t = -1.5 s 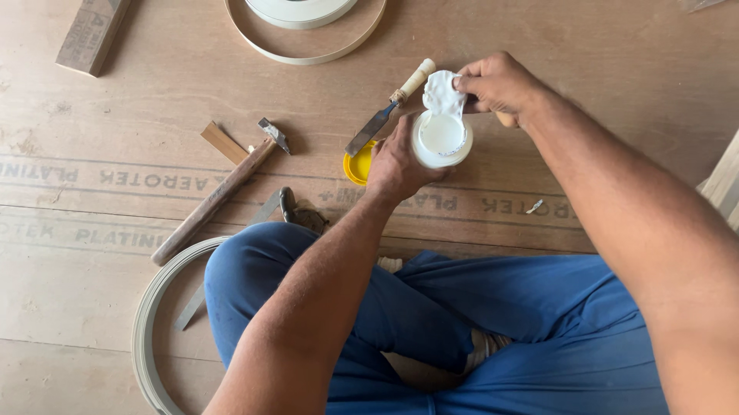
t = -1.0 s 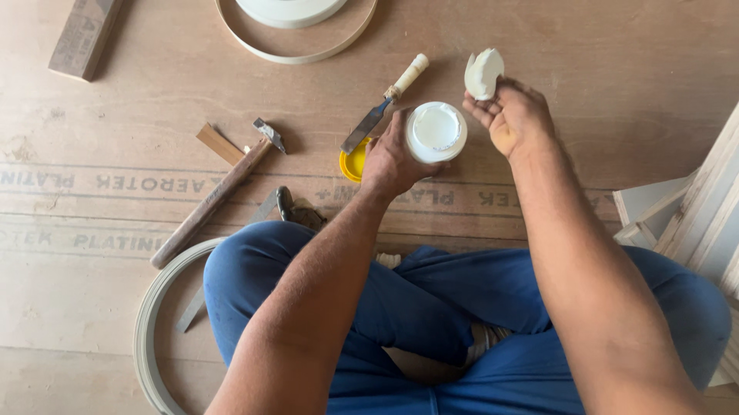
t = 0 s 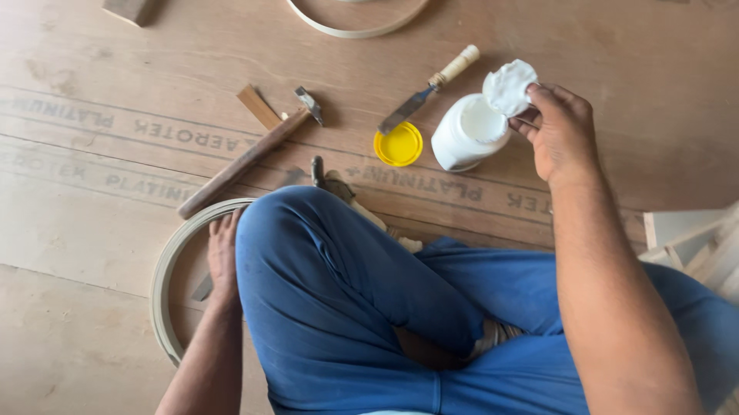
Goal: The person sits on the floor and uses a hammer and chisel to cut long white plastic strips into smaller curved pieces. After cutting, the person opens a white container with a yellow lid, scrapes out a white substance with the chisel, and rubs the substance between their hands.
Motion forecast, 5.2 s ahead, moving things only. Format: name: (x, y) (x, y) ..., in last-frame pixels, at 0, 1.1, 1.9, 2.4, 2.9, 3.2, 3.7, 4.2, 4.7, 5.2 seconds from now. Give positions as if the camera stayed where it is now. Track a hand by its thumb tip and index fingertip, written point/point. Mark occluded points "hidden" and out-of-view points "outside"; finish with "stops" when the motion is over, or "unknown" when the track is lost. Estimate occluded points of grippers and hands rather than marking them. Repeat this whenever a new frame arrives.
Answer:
round white paste-covered jar seal: (510, 88) (509, 81) (504, 85) (501, 94) (497, 94) (494, 96) (494, 96) (501, 87) (500, 87) (496, 94)
short brown and grey laminate scraper strip: hidden hidden hidden (491, 95) (487, 95) (485, 100) (484, 106) (471, 130) (452, 149) (476, 95)
long flat grey strip: (204, 286) (241, 228) (207, 302) (208, 314) stops
left hand: (249, 224)/(243, 203) (240, 246)/(235, 261) (219, 220)/(225, 212) (478, 128)/(487, 82) (484, 124)/(487, 94) (484, 128)/(486, 101) (484, 134)/(483, 108) (473, 149)/(471, 133) (452, 162)/(453, 149) (473, 124)/(477, 94)
right hand: (535, 89)/(528, 88) (530, 78)/(523, 81) (520, 84)/(515, 88) (515, 90)/(515, 83) (514, 89)/(509, 87) (512, 90)/(508, 89) (512, 90)/(509, 87) (517, 84)/(516, 83) (517, 86)/(515, 83) (510, 88)/(508, 90)

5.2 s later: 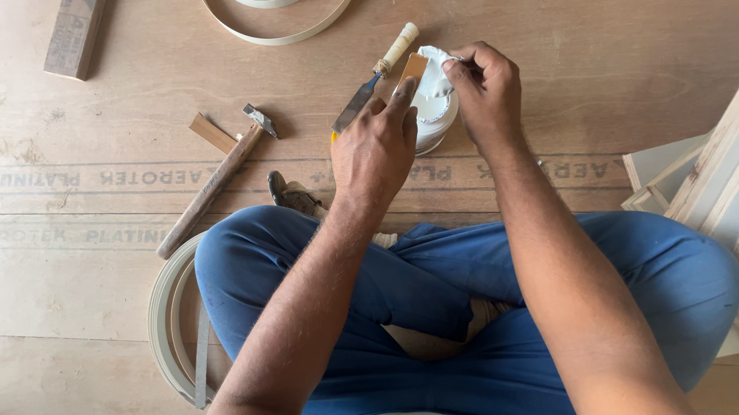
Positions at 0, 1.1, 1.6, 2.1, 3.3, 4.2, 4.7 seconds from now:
round white paste-covered jar seal: (435, 70) (437, 61) (433, 67) (433, 68) (438, 59) (449, 45) (686, 119)
short brown and grey laminate scraper strip: (409, 78) (410, 96) (428, 91) (427, 114) (418, 108) (399, 124) (408, 119)
left hand: (413, 110)/(409, 77) (410, 131)/(411, 98) (430, 121)/(432, 87) (430, 136)/(429, 113) (418, 132)/(418, 107) (398, 144)/(403, 122) (410, 143)/(401, 111)
right hand: (448, 60)/(447, 63) (456, 58)/(452, 58) (453, 63)/(450, 68) (452, 63)/(450, 67) (458, 51)/(455, 54) (468, 42)/(463, 50) (708, 133)/(716, 110)

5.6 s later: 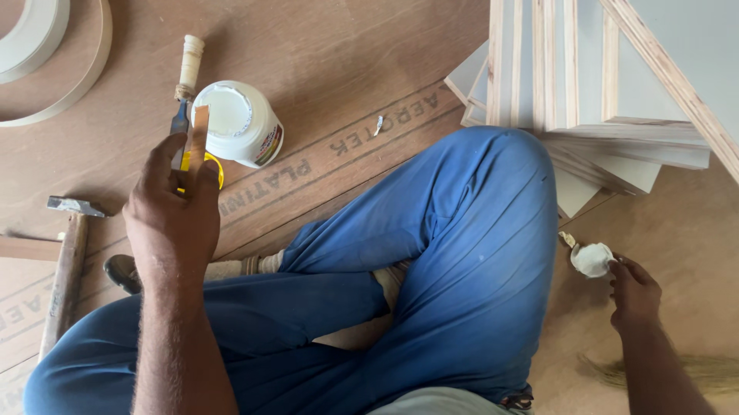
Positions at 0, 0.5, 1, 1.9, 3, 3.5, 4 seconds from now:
round white paste-covered jar seal: (592, 259) (596, 278) stops
short brown and grey laminate scraper strip: (197, 141) (194, 134) (211, 134) (191, 137) (177, 133) (177, 131) (207, 135)
left hand: (210, 168)/(181, 138) (206, 164)/(175, 132) (208, 160)/(207, 143) (165, 162)/(149, 132) (150, 160)/(125, 127) (152, 158)/(130, 124) (172, 159)/(177, 149)
right hand: (614, 265)/(614, 258) (628, 263)/(648, 260) (641, 183)/(659, 163) (252, 123)/(266, 81) (258, 90)/(274, 59) (274, 107)/(282, 63) (286, 97)/(290, 70)

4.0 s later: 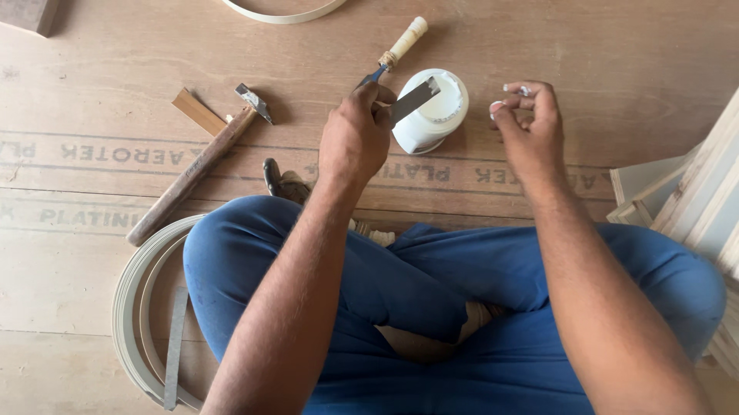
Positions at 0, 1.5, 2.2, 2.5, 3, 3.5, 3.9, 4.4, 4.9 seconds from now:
left hand: (384, 108)/(389, 101) (416, 139)/(539, 100) (512, 155)/(495, 117) (441, 105)/(483, 91) (352, 111)/(442, 63) (555, 222)/(544, 104) (629, 341)/(674, 216) (556, 171)/(531, 96) (535, 167)/(520, 120)
right hand: (495, 108)/(510, 88) (516, 170)/(487, 127) (451, 197)/(598, 140) (503, 210)/(573, 118) (407, 300)/(425, 216) (578, 200)/(515, 146) (560, 207)/(493, 158) (544, 262)/(448, 217) (556, 284)/(460, 231)

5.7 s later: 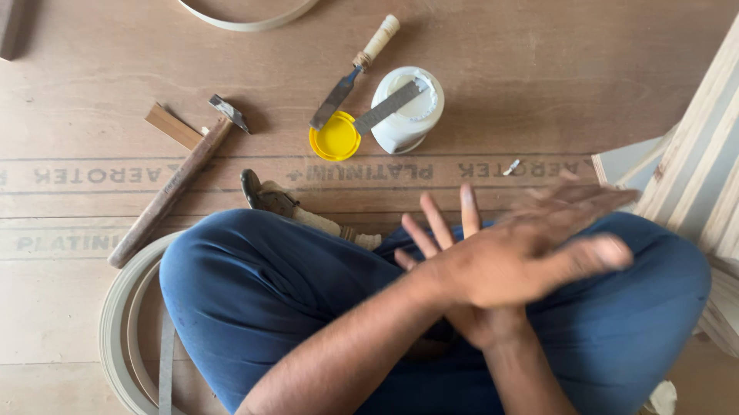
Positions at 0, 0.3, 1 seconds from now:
left hand: (612, 315)/(625, 197) (509, 235)/(509, 166) (520, 215)/(541, 132)
right hand: (512, 241)/(463, 191) (489, 225)/(486, 186) (489, 209)/(483, 180)

